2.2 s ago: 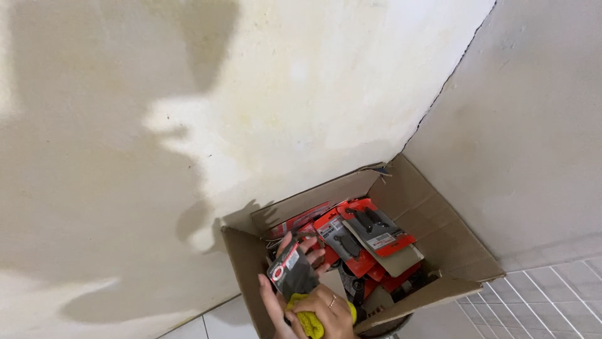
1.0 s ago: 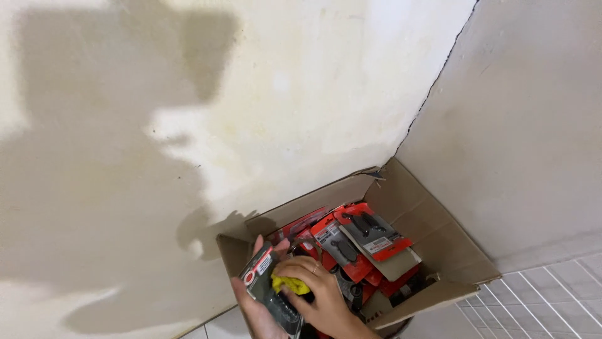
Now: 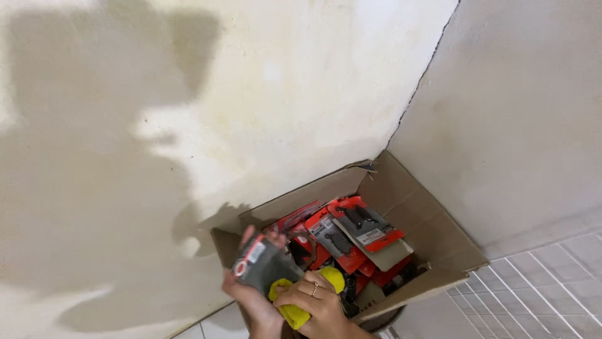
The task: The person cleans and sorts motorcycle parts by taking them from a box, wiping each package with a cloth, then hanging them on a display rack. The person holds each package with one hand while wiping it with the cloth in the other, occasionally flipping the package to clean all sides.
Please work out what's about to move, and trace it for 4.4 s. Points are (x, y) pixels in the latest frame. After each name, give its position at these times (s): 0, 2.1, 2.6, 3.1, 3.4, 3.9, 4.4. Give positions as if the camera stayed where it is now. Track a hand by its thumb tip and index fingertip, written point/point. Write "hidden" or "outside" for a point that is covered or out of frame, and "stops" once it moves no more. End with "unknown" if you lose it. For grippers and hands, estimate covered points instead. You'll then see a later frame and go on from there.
small black parts package with round red logo: (267, 269) hidden hidden outside outside outside outside

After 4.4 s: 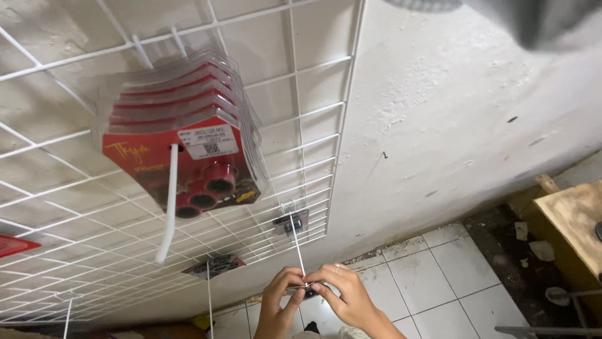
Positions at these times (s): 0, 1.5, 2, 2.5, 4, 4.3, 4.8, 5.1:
small black parts package with round red logo: (303, 290) (285, 322) (285, 322) hidden hidden hidden hidden hidden
left hand: (305, 287)/(301, 287) (278, 338)/(271, 324) unknown
right hand: (313, 286)/(310, 281) (303, 315)/(307, 284) outside outside outside outside unknown

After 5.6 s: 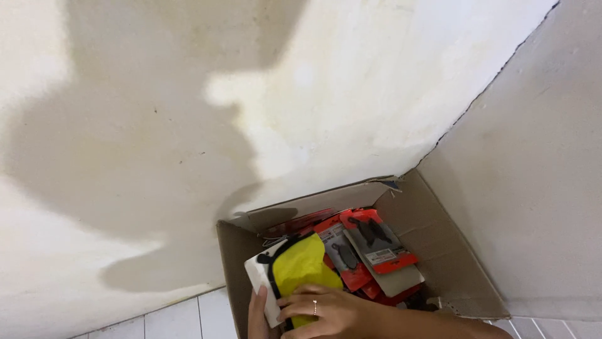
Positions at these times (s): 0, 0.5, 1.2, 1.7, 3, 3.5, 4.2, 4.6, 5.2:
yellow cloth with black trim: (303, 274) (302, 293) (311, 261) (295, 285) (306, 279) (367, 235) (325, 274) (292, 295) (287, 274)
parts package with white card back: (275, 282) (263, 294) (290, 301) (287, 297) (288, 288) (298, 282) (295, 276) (314, 282) (306, 279)
left hand: (265, 285)/(273, 275) (274, 297)/(264, 284) (282, 294)/(274, 280) (281, 291)/(279, 281) (291, 288)/(282, 276) (274, 289)/(271, 278) (275, 290)/(272, 276) (293, 291)/(287, 272) (298, 299)/(290, 278)
right hand: outside/(287, 337) (321, 273)/(315, 250) (329, 280)/(323, 261) (323, 307)/(308, 279) (326, 286)/(323, 276) (378, 239)/(378, 211) (309, 281)/(307, 262) (302, 290)/(302, 268) (296, 287)/(290, 268)

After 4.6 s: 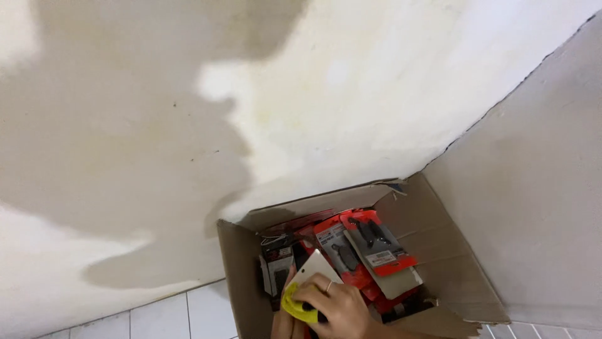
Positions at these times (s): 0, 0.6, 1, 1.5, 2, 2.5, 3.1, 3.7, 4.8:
yellow cloth with black trim: (300, 304) (295, 282) (314, 301) (300, 304) (326, 262) (337, 256) (330, 259) (322, 269) (311, 323)
parts package with white card back: (314, 283) (305, 280) (312, 281) (316, 283) (313, 299) (309, 294) (303, 291) (271, 281) (296, 286)
left hand: (295, 295)/(288, 274) (299, 302)/(290, 280) (299, 301)/(291, 273) (296, 291)/(296, 274) (293, 313)/(295, 301) (292, 303)/(293, 283) (287, 303)/(287, 286) (254, 303)/(248, 285) (261, 299)/(270, 282)
right hand: (310, 299)/(310, 276) (303, 294)/(298, 276) (310, 298)/(309, 278) (299, 304)/(303, 294) (322, 291)/(319, 296) (318, 298)/(322, 304) (309, 292)/(313, 300) (316, 302)/(312, 301) (306, 326)/(303, 310)

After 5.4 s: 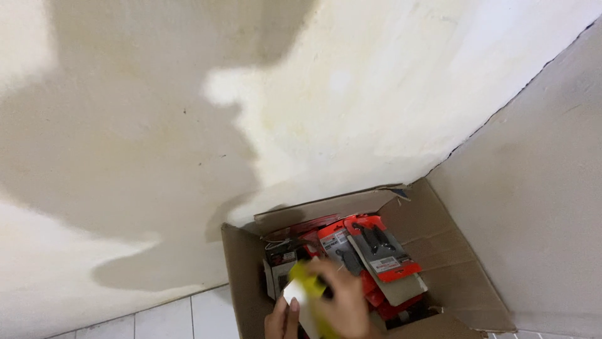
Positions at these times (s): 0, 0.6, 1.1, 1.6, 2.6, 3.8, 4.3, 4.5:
yellow cloth with black trim: (314, 294) (317, 298) (325, 292) (298, 292) (318, 289) (313, 310) (327, 296) (333, 292)
parts package with white card back: (307, 300) (286, 286) (299, 297) (313, 276) (293, 286) (284, 267) (283, 286) (303, 298)
left hand: (293, 300)/(292, 284) (270, 294)/(269, 279) (284, 290)/(287, 279) (287, 285)/(294, 274) (274, 288)/(278, 277) (251, 281)/(247, 259) (263, 291)/(262, 271) (283, 297)/(282, 284)
right hand: (312, 286)/(315, 263) (318, 291)/(321, 272) (317, 283)/(322, 265) (310, 278)/(311, 258) (308, 292)/(306, 275) (314, 311)/(314, 302) (324, 286)/(329, 270) (326, 281)/(331, 266)

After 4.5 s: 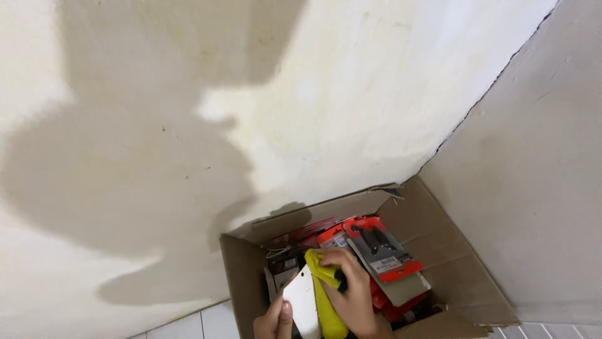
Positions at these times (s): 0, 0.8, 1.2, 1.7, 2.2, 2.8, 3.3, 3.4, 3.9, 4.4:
yellow cloth with black trim: (325, 292) (298, 300) (319, 287) (301, 311) (315, 314) (300, 318) (291, 328) (294, 329) (294, 331) (306, 304)
parts package with white card back: (304, 301) (305, 279) (300, 293) (280, 275) (272, 279) (251, 304) (252, 298) (250, 297) (256, 292) (283, 305)
left hand: (283, 302)/(283, 290) (289, 295)/(291, 281) (280, 296)/(279, 282) (250, 287)/(257, 277) (237, 293)/(238, 279) (231, 298)/(251, 258) (241, 286)/(243, 255) (231, 284)/(243, 255) (221, 300)/(244, 251) (257, 307)/(282, 265)
right hand: (319, 282)/(323, 266) (305, 298)/(302, 282) (311, 288)/(311, 272) (307, 304)/(310, 292) (312, 310)/(316, 291) (298, 326)/(304, 320) (301, 316)/(301, 313) (296, 325)/(300, 317) (297, 326)/(298, 322) (299, 298)/(309, 287)

